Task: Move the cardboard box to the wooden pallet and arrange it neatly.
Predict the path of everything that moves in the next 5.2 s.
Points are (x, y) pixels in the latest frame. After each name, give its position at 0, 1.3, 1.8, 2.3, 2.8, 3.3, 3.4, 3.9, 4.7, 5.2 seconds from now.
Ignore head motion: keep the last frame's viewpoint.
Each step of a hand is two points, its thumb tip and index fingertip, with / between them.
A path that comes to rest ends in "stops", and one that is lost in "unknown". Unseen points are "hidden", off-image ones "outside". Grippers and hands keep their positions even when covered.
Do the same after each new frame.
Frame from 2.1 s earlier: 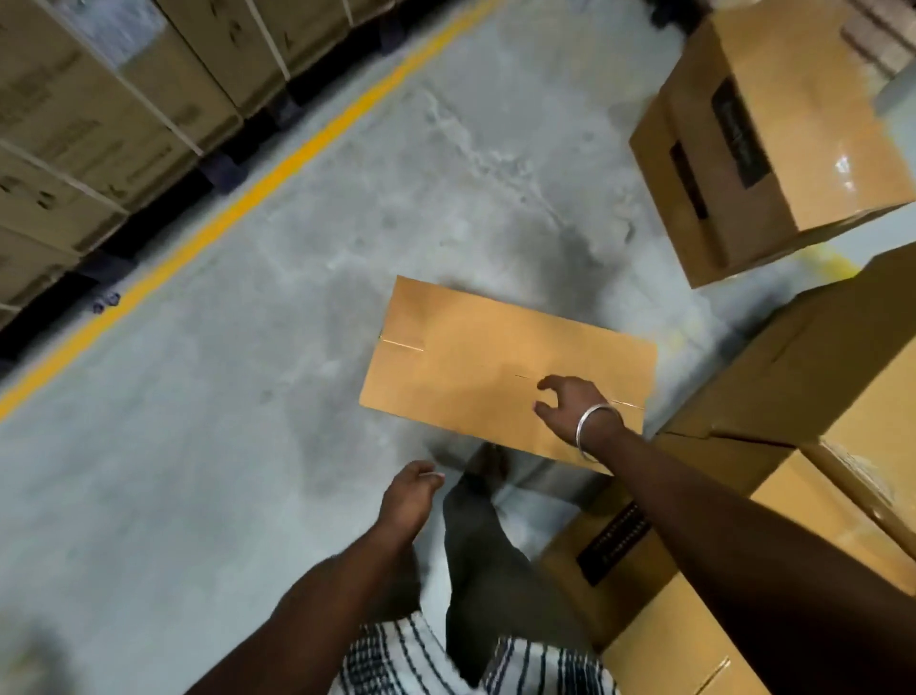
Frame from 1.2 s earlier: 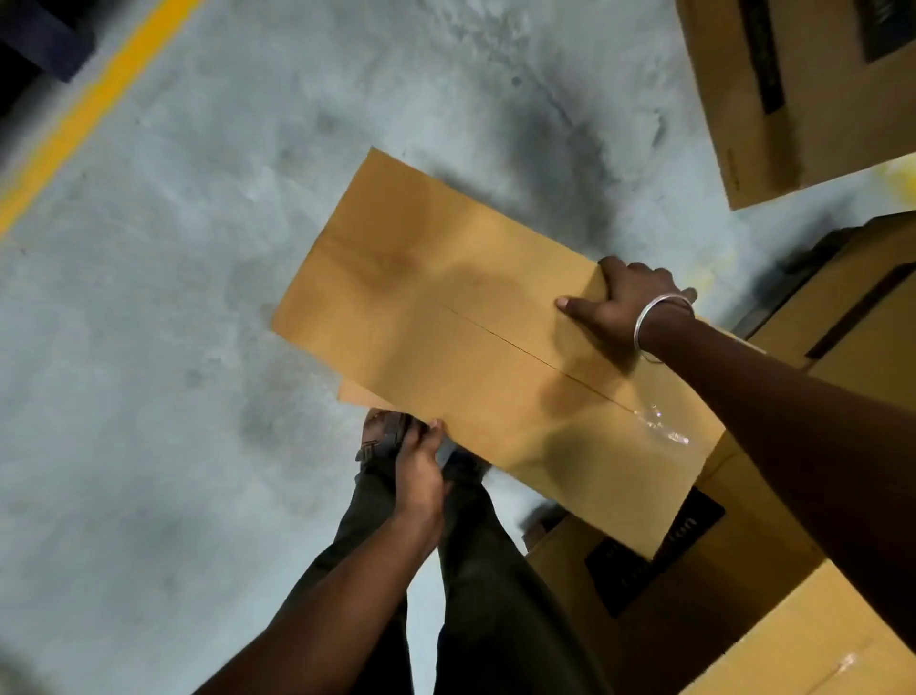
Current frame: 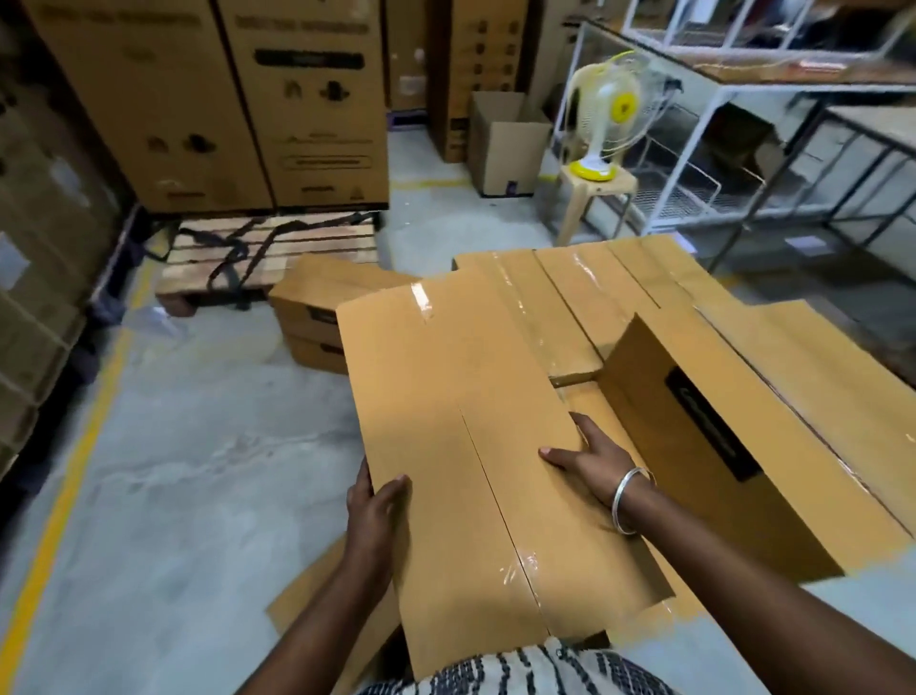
taped brown cardboard box: (484, 459) (651, 515) (638, 494) (643, 477) (634, 472) (622, 471) (621, 471) (622, 441) stops
left hand: (402, 477)/(386, 448) (654, 582)/(604, 542) (626, 595)/(599, 543) (669, 603)/(612, 553) (663, 619)/(619, 591) (670, 622)/(631, 596) (673, 620)/(633, 595) (687, 638)/(642, 629) outside outside
right hand: (543, 446)/(562, 412) (762, 628)/(725, 540) (792, 642)/(723, 567) (821, 585)/(780, 493) (840, 588)/(790, 522) (823, 582)/(800, 545) (820, 579)/(799, 543) (813, 597)/(801, 564) outside/(563, 680) (463, 574)/(468, 561)

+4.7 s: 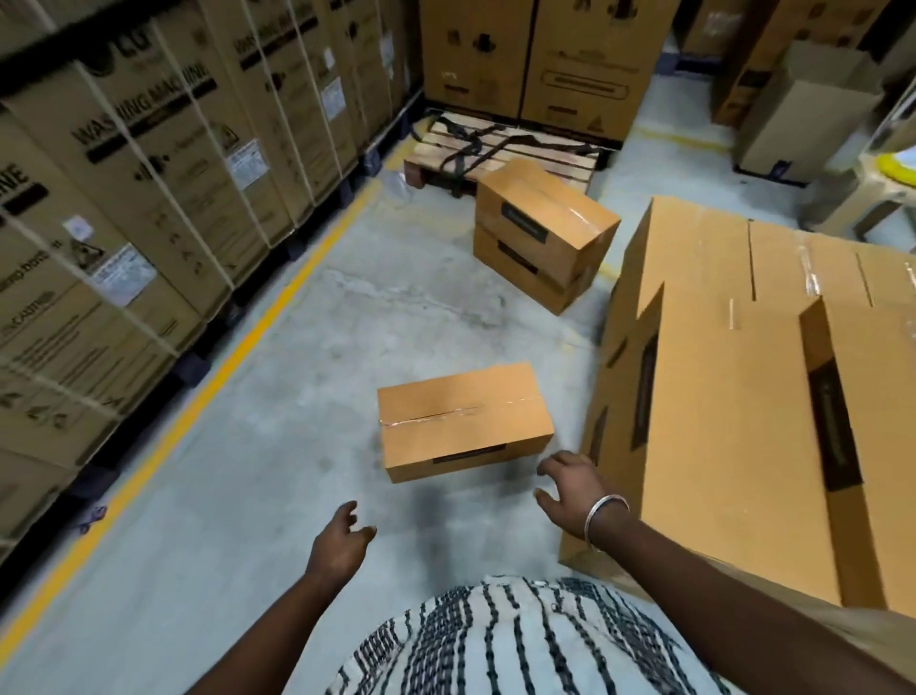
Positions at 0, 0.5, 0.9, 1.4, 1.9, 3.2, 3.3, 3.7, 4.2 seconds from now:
taped brown cardboard box: (464, 420) (464, 420) (464, 420) (461, 409) (459, 406) (441, 220) (460, 207) (540, 160) (592, 145)
left hand: (373, 528)/(356, 505) (360, 448)/(348, 441) (393, 394)/(384, 392) (394, 421)/(380, 422) (387, 407)/(386, 412) (331, 191)/(331, 192) (355, 173)/(353, 172) (440, 122)/(435, 108) (513, 104)/(512, 96)
right hand: (534, 492)/(540, 476) (512, 398)/(520, 398) (501, 366)/(508, 369) (512, 394)/(524, 387) (515, 385)/(541, 390) (546, 220)/(576, 241) (567, 212)/(597, 234) (636, 179)/(663, 201) (674, 167)/(701, 189)

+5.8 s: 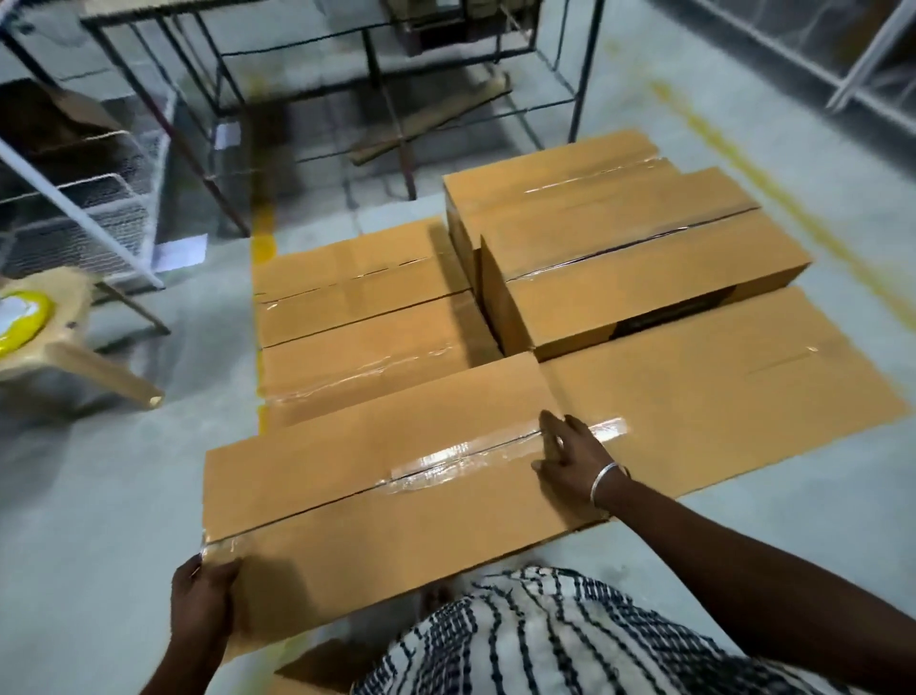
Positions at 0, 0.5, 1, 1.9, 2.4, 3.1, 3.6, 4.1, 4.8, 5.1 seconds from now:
taped brown cardboard box: (394, 494) (397, 489) (386, 482) (421, 476) (439, 465) (439, 468) (427, 469) (433, 448) stops
left hand: (241, 564)/(238, 564) (243, 552)/(211, 537) (273, 553)/(232, 534) (234, 579)/(223, 542) (227, 582)/(230, 569) (227, 596)/(223, 577) (243, 614)/(227, 601) outside outside outside
right hand: (536, 466)/(546, 414) (596, 468)/(646, 455) (574, 485)/(581, 503) (498, 517)/(536, 449) (449, 589)/(444, 486) (445, 594)/(414, 510) (451, 592)/(415, 511) (433, 643)/(414, 583) outside outside

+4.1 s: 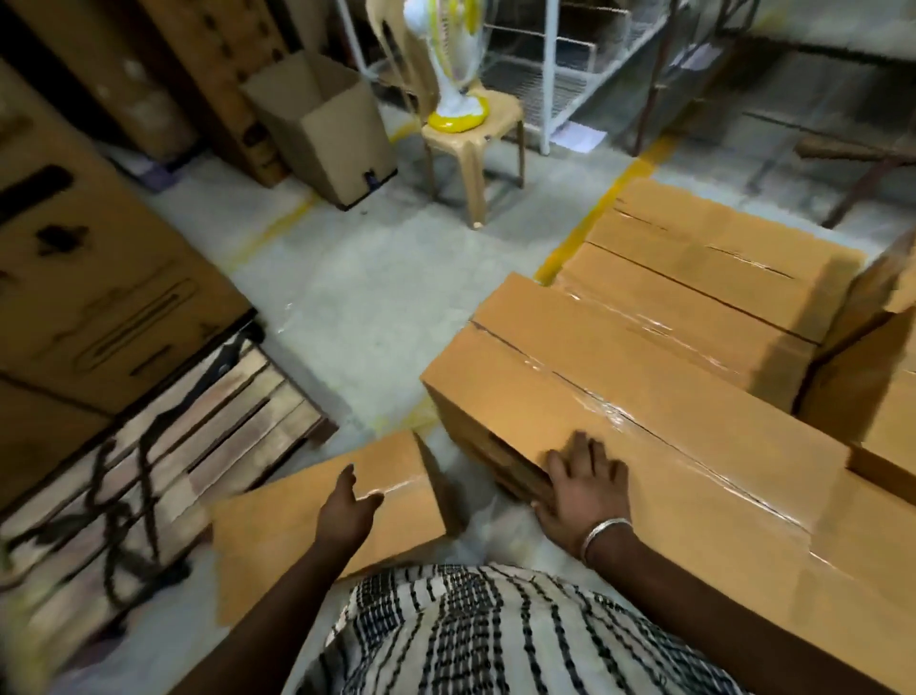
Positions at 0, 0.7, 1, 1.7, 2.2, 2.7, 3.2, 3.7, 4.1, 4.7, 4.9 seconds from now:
taped brown cardboard box: (322, 523) (322, 523) (322, 523) (328, 519) (276, 495) (162, 416) (214, 312) (483, 233) (618, 188) (691, 210) (684, 259)
left hand: (381, 493)/(350, 466) (209, 579)/(204, 573) (200, 574)/(192, 574) (247, 559)/(228, 556) (152, 527)/(159, 532) (10, 434)/(21, 423) (40, 294)/(16, 270) (322, 204)/(288, 172) (440, 149)/(438, 134) (570, 121)/(573, 114) (570, 176)/(565, 179)
right hand: (538, 513)/(556, 472) (373, 517)/(396, 500) (356, 504)/(376, 497) (400, 482)/(431, 481) (353, 442)/(399, 450) (298, 359)/(353, 361) (391, 265)/(449, 286) (699, 217)/(756, 231) (854, 211)/outside (893, 236)/outside (861, 275)/(894, 293)

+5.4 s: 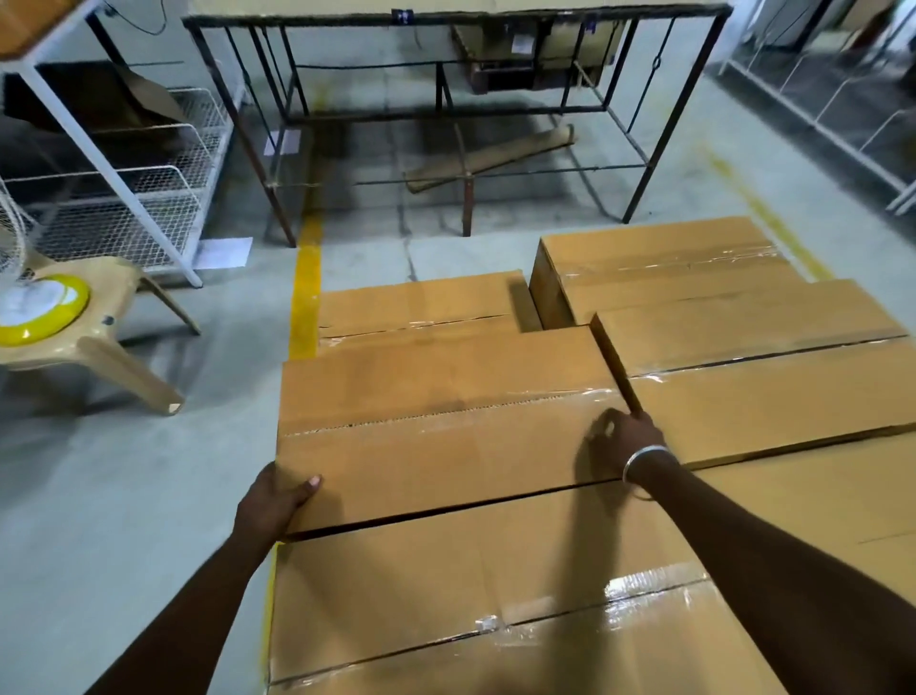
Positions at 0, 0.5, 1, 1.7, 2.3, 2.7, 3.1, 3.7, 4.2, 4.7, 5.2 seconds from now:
left hand: (321, 473)/(291, 466) (314, 489)/(296, 488) (310, 512)/(299, 531) (348, 624)/(293, 618) outside outside outside outside outside outside unknown
right hand: (592, 439)/(605, 424) (538, 622)/(590, 521) (552, 642)/(585, 518) (573, 633)/(598, 524) outside outside outside outside outside outside outside

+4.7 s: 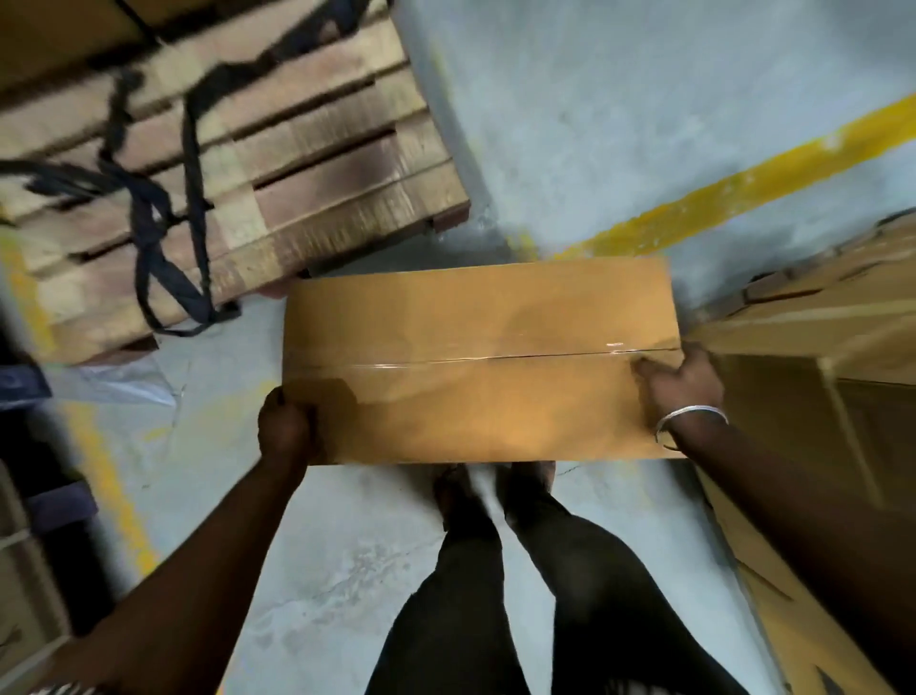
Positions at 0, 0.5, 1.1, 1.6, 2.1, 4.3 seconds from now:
taped brown cardboard box: (479, 364) (475, 270) outside outside outside outside
left hand: (305, 416)/(305, 397) (53, 376)/(59, 323) outside outside outside outside
right hand: (635, 356)/(666, 355) outside unknown

